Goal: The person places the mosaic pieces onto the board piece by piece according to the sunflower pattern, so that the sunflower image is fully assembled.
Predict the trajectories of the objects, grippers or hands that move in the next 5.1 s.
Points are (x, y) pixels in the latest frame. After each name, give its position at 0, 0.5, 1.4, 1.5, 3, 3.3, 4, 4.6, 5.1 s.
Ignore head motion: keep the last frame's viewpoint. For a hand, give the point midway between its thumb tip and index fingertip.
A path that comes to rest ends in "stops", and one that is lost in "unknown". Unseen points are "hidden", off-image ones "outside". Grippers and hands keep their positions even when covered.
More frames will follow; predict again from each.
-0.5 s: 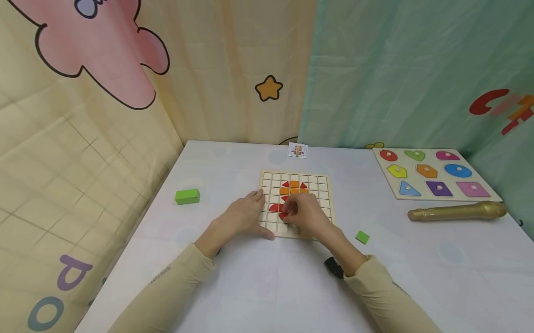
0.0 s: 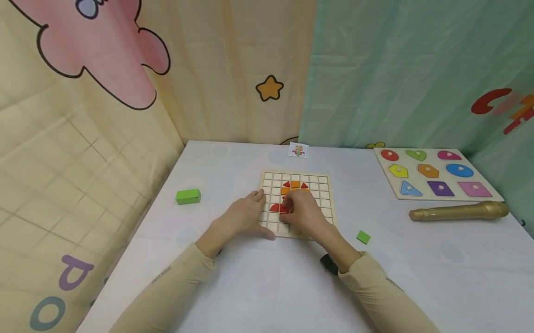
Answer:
small green square mosaic tile: (363, 238) (363, 238) hidden hidden (363, 235) (352, 230) (298, 226) stops
right hand: (280, 214) (295, 210) (304, 215) (304, 214) (360, 240) (350, 234) (295, 229) (293, 230) (292, 221)

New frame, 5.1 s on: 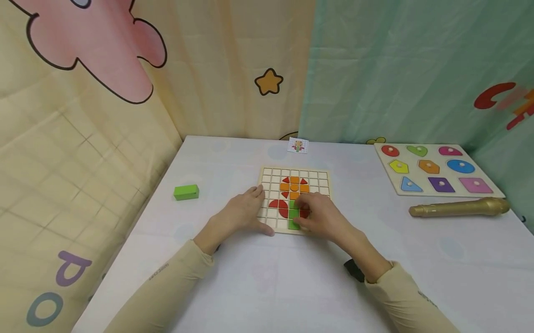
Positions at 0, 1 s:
right hand: (291, 217) (303, 193)

